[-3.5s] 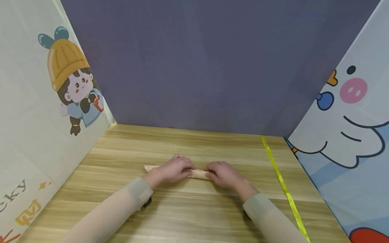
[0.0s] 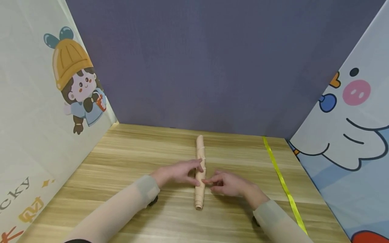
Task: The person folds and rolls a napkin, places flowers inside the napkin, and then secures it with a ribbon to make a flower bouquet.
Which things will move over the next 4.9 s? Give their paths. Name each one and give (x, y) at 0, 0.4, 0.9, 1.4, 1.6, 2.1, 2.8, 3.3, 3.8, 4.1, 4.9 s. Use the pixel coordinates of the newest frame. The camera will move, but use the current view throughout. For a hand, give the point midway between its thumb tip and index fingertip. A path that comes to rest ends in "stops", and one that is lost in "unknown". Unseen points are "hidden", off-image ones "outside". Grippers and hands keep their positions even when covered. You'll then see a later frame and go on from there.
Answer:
yellow ribbon: (286, 188) (286, 188) (286, 188) (286, 188) (286, 188) (286, 188) (286, 188) (281, 188) (260, 178) (248, 175) (222, 162)
left hand: (203, 180) (204, 180) (205, 181) (204, 181) (204, 182) (204, 183) (204, 182) (205, 181) (205, 180) (208, 169) (226, 159)
right hand: (208, 188) (210, 188) (210, 189) (211, 189) (220, 180) (272, 168) (284, 177) (279, 173) (260, 160) (250, 155) (228, 145)

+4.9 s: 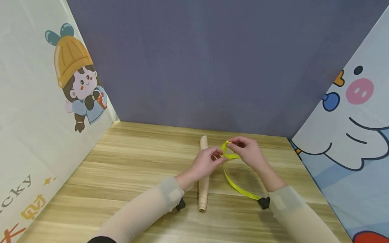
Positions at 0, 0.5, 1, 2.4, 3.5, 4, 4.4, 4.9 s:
yellow ribbon: (224, 161) (215, 149) (210, 151) (203, 153) (205, 141) (204, 136) (203, 134) (200, 137)
left hand: (227, 158) (217, 152) (209, 153) (189, 151) (192, 140) (193, 136) (195, 133) (198, 137)
right hand: (229, 144) (230, 145) (225, 153) (230, 159) (227, 146) (223, 139) (217, 135) (214, 140)

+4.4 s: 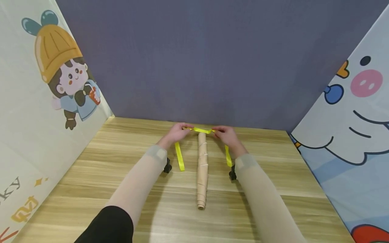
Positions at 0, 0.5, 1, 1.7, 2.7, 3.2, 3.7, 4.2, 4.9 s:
yellow ribbon: (201, 130) (198, 133) (197, 138) (198, 141) (197, 141) (197, 145) (197, 147) (196, 151) (197, 153)
left hand: (193, 129) (196, 133) (199, 144) (202, 149) (202, 150) (202, 157) (201, 159) (202, 161) (202, 166)
right hand: (216, 130) (212, 136) (211, 142) (208, 149) (209, 146) (206, 156) (206, 158) (206, 160) (206, 166)

